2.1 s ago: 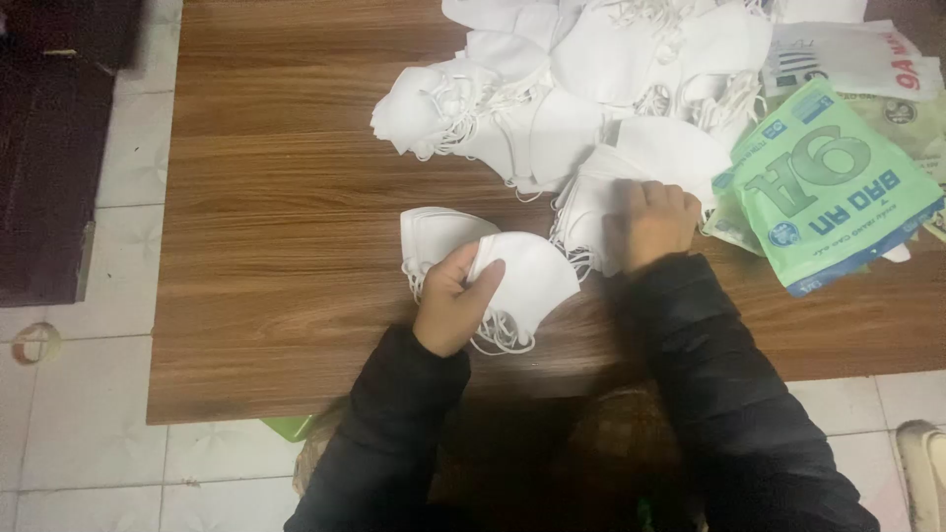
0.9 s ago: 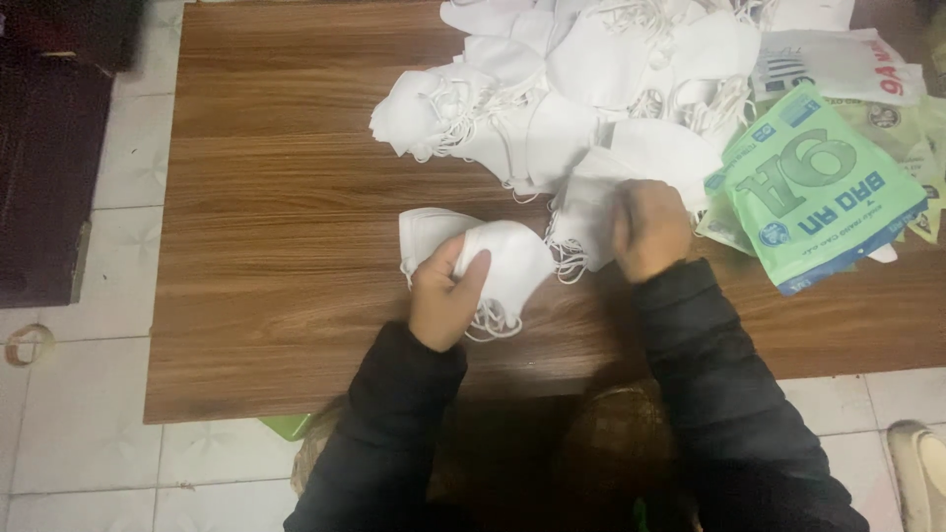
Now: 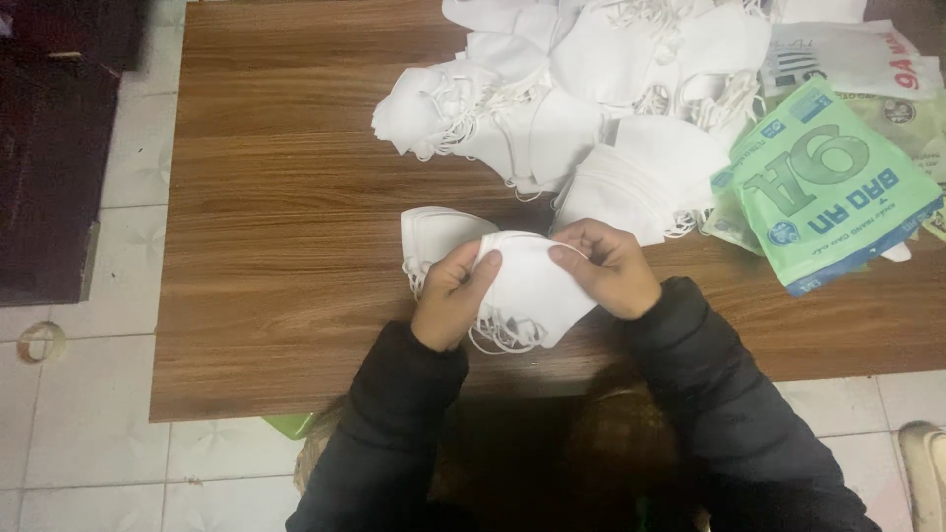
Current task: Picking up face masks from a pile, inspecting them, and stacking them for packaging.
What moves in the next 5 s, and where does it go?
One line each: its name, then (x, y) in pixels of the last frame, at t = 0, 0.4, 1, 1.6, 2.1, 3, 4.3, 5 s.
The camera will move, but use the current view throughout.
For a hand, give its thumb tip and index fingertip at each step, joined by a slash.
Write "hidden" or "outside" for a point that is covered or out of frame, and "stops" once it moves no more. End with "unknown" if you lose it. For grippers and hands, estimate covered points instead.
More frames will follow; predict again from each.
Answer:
thick stack of white face masks: (532, 287) (529, 291) (530, 288) (530, 287) (517, 276) (336, 223) (448, 248) (454, 250)
small stack of white face masks: (438, 241) (438, 241) (438, 241) (438, 241) (438, 241) (431, 291) (569, 216) (568, 226)
left hand: (498, 254)/(507, 242) (507, 262)/(512, 250) (503, 256)/(507, 246) (503, 258)/(507, 247) (491, 246)/(496, 236) (270, 224)/(276, 209) (413, 225)/(410, 211) (417, 227)/(414, 215)
right hand: (552, 253)/(550, 241) (544, 258)/(541, 245) (624, 218)/(626, 201) (628, 216)/(631, 203) (604, 218)/(616, 204) (430, 263)/(449, 212) (599, 210)/(598, 198) (606, 209)/(603, 208)

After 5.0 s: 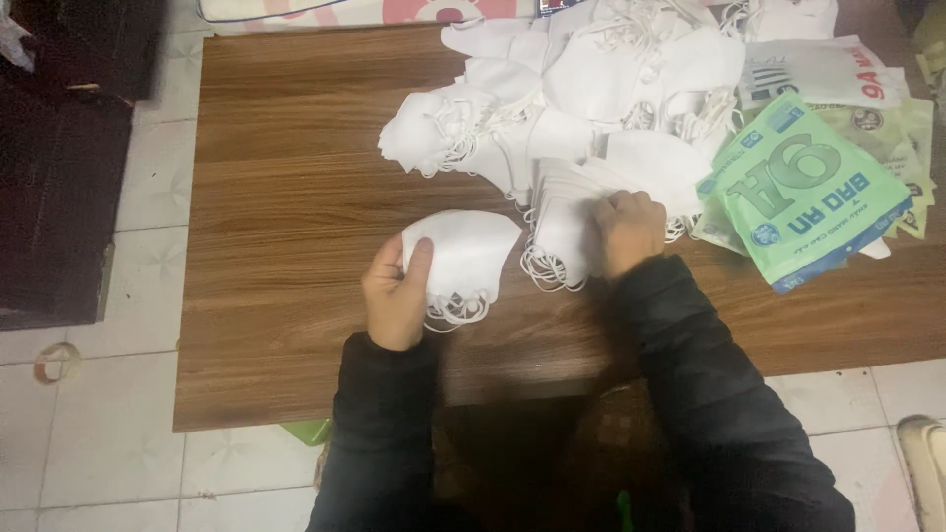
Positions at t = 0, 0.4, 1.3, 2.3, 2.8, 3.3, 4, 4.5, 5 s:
thick stack of white face masks: (461, 259) (463, 258) (459, 259) (506, 288) (514, 290) (517, 290) stops
single white face mask: (568, 236) (569, 236) (550, 214) (511, 292) (518, 295) hidden hidden hidden hidden
left hand: (427, 239)/(424, 228) (430, 239)/(429, 228) (431, 243)/(427, 230) (473, 255)/(478, 242) (479, 257)/(489, 243) (507, 273)/(496, 244) stops
right hand: (601, 217)/(597, 216) (608, 222)/(604, 215) (578, 214)/(591, 206) (527, 259)/(534, 251) (524, 256)/(528, 249) (522, 253)/(528, 248) (567, 238)/(576, 212) (592, 224)/(591, 212) (598, 223)/(597, 214)

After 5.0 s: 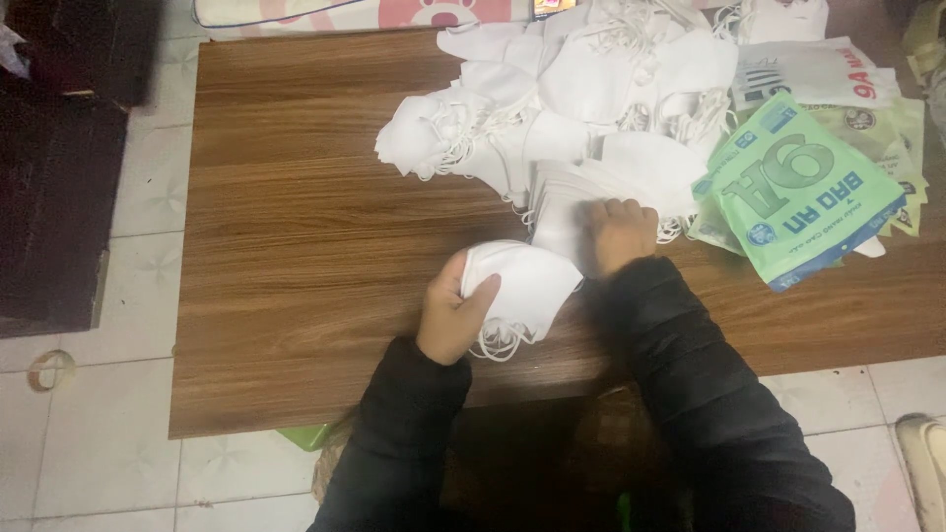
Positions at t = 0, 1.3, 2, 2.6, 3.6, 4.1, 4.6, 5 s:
thick stack of white face masks: (520, 291) (511, 298) (518, 293) (488, 260) (456, 310) stops
single white face mask: (566, 226) (520, 301) hidden hidden hidden hidden hidden hidden
left hand: (503, 275)/(495, 246) (502, 276)/(496, 248) (503, 283)/(490, 248) (445, 247)/(437, 224) (402, 236)/(457, 248) stops
right hand: (593, 225)/(592, 216) (530, 262)/(528, 259) (544, 241)/(542, 240) (487, 255)/(507, 226) (486, 282)/(466, 265) (487, 295)/(469, 276) (481, 298)/(465, 273) (494, 278)/(473, 261)

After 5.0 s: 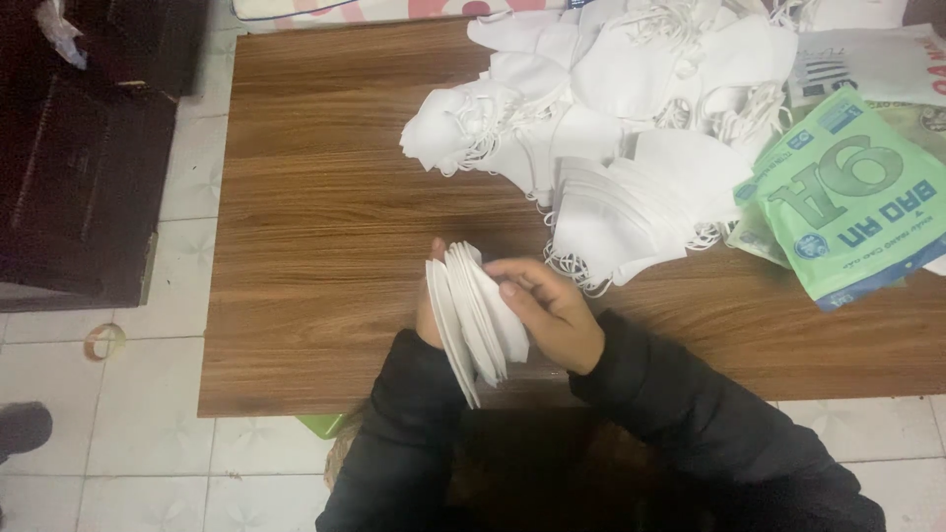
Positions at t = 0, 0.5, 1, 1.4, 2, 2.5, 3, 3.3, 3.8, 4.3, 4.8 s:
right hand: (506, 284)/(486, 265) (499, 292)/(482, 274) (493, 302)/(480, 278) (497, 303)/(485, 278) (504, 284)/(489, 261) (497, 290)/(483, 267) (504, 289)/(485, 275) (496, 302)/(485, 267) (506, 287)/(486, 275) (501, 307)/(487, 281) (504, 290)/(480, 271)

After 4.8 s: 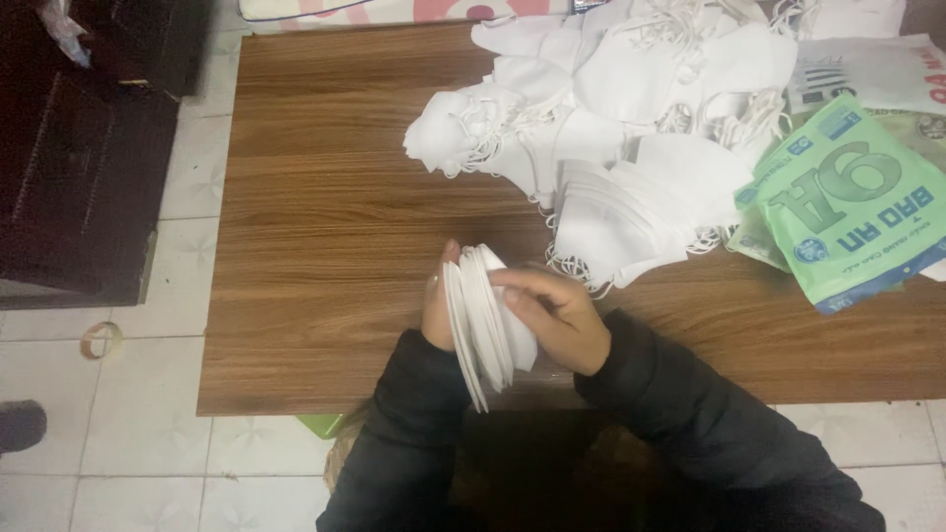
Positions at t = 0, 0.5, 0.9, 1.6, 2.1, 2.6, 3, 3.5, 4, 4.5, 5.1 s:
right hand: (508, 291)/(484, 272) (489, 313)/(478, 276) (503, 295)/(488, 272) (494, 317)/(486, 285) (500, 306)/(486, 282) (506, 303)/(484, 282) (494, 322)/(484, 284) (506, 301)/(489, 267) (504, 305)/(483, 287) (499, 312)/(485, 285) (504, 307)/(492, 278)

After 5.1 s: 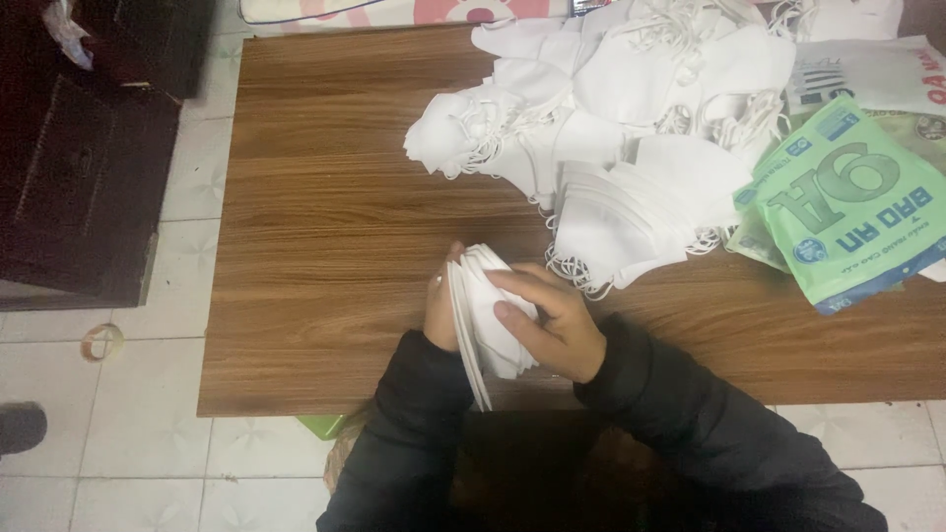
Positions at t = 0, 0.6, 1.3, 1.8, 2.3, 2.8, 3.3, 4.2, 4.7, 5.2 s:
right hand: (503, 306)/(491, 277) (494, 310)/(496, 300) (505, 303)/(481, 284) (482, 339)/(488, 292) (476, 345)/(490, 289) (479, 333)/(492, 289) (471, 347)/(489, 280) (470, 369)/(487, 272) (474, 359)/(488, 269) (499, 321)/(494, 260)

